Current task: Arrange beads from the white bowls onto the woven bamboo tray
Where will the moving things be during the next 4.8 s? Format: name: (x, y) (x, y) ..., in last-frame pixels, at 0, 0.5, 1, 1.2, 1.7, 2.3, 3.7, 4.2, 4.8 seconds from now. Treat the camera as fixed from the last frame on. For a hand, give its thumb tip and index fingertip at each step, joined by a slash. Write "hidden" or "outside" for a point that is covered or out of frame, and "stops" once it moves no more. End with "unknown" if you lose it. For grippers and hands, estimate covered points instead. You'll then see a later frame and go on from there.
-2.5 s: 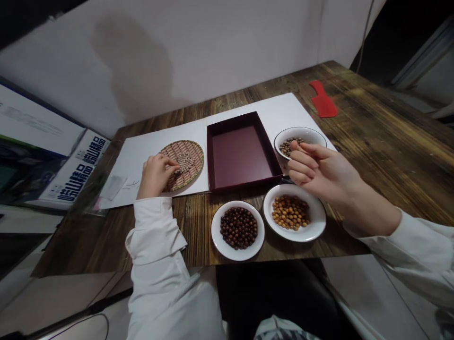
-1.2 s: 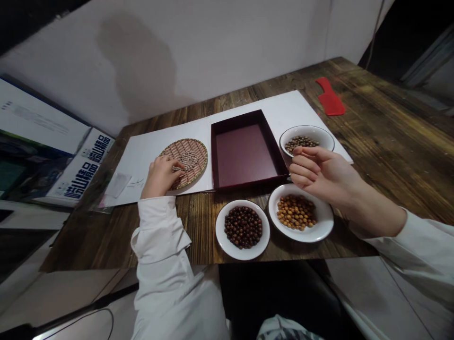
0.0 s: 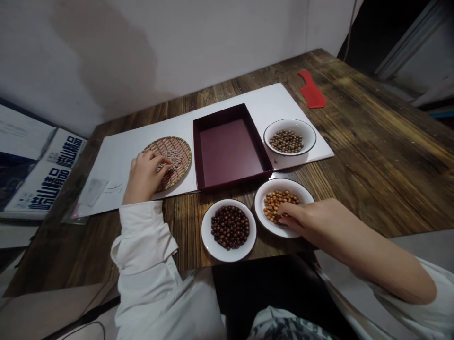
left hand: (169, 164)/(169, 165) (168, 164)/(168, 166) (169, 162)/(169, 165) (169, 162)/(168, 165) (172, 161)/(173, 164) (174, 160)/(172, 162) (181, 161)/(181, 161) stops
right hand: (286, 216)/(290, 222) (290, 215)/(288, 221) (304, 149)/(302, 147) (304, 144)/(300, 133) (318, 137)/(315, 128) (327, 136)/(327, 127) (302, 153)/(318, 161) (254, 171)/(270, 187) (252, 180)/(257, 200)

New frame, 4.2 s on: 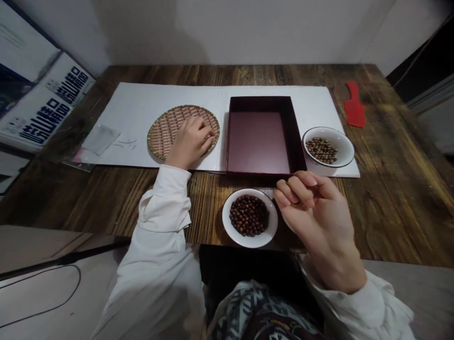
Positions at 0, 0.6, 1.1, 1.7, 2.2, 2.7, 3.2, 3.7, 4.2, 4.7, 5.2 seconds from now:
small tan wooden bead: hidden hidden hidden (282, 200) (283, 201) (286, 210) hidden hidden hidden hidden hidden
left hand: (212, 137)/(211, 136) (212, 136)/(211, 137) (211, 136)/(211, 136) (212, 136)/(210, 137) (212, 137)/(210, 137) (212, 136)/(210, 137) (214, 138)/(212, 138) (233, 146)/(231, 141) (237, 149)/(232, 149) stops
right hand: (306, 170)/(315, 190) (301, 179)/(307, 199) (297, 181)/(300, 200) (290, 189)/(288, 179) (285, 197)/(287, 180) (294, 189)/(292, 180) (376, 200)/(360, 210) (387, 202)/(359, 211) (349, 206)/(350, 225) (336, 218)/(335, 208) (346, 236)/(342, 201)

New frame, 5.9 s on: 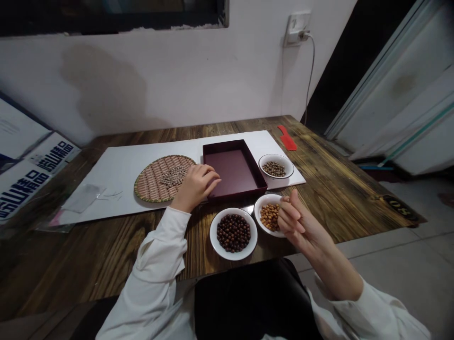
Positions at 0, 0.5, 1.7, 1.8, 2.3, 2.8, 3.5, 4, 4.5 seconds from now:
small tan wooden bead: (286, 198) (252, 197) hidden hidden hidden hidden hidden hidden hidden
left hand: (220, 180)/(218, 178) (253, 208)/(252, 196) (231, 184)/(228, 183) (214, 176)/(212, 176) (175, 175)/(176, 178) (176, 182)/(176, 183) stops
right hand: (294, 190)/(295, 212) (257, 188)/(256, 207) (243, 203)/(241, 198) (246, 208)/(243, 198) (249, 219)/(249, 202) (254, 225)/(254, 205) (255, 225)/(257, 209) (256, 227)/(260, 213) (259, 230)/(263, 214)

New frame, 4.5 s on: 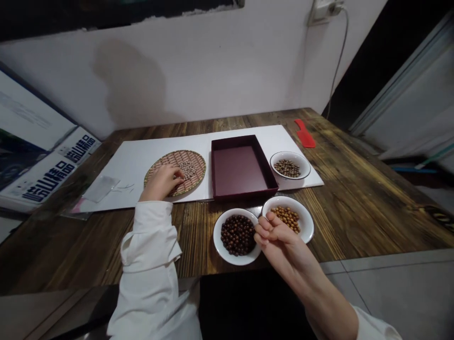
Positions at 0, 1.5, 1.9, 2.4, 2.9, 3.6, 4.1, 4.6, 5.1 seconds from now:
left hand: (181, 179)/(182, 179) (185, 174)/(185, 176) (188, 170)/(188, 173) (194, 171)/(193, 172) (215, 172)/(214, 169) (223, 177)/(222, 175) stops
right hand: (265, 237)/(270, 219) (304, 215)/(313, 192) (306, 216)/(316, 208) (312, 218)/(327, 223) (313, 222)/(329, 231) (299, 221)/(288, 216) (297, 221)/(288, 214) (295, 221)/(284, 218) (297, 221)/(287, 218)

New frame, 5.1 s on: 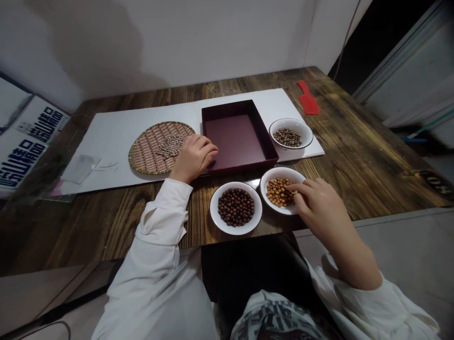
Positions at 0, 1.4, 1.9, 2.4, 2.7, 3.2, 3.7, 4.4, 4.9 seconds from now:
right hand: (296, 192)/(286, 190) (287, 189)/(277, 189) (287, 189)/(278, 189) (285, 191)/(274, 189) (288, 190)/(278, 192) (289, 190)/(278, 189) (288, 191)/(278, 191) stops

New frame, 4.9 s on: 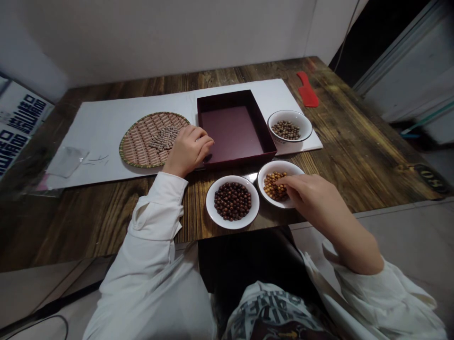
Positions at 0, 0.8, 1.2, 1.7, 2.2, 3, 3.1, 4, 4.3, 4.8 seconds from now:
right hand: (287, 184)/(278, 186) (288, 189)/(278, 194) (288, 189)/(278, 193) (293, 177)/(277, 168) (309, 182)/(302, 152) (319, 153)/(293, 136) (316, 153)/(291, 136) (305, 159)/(299, 158) (309, 162)/(299, 160) (297, 174)/(282, 172)

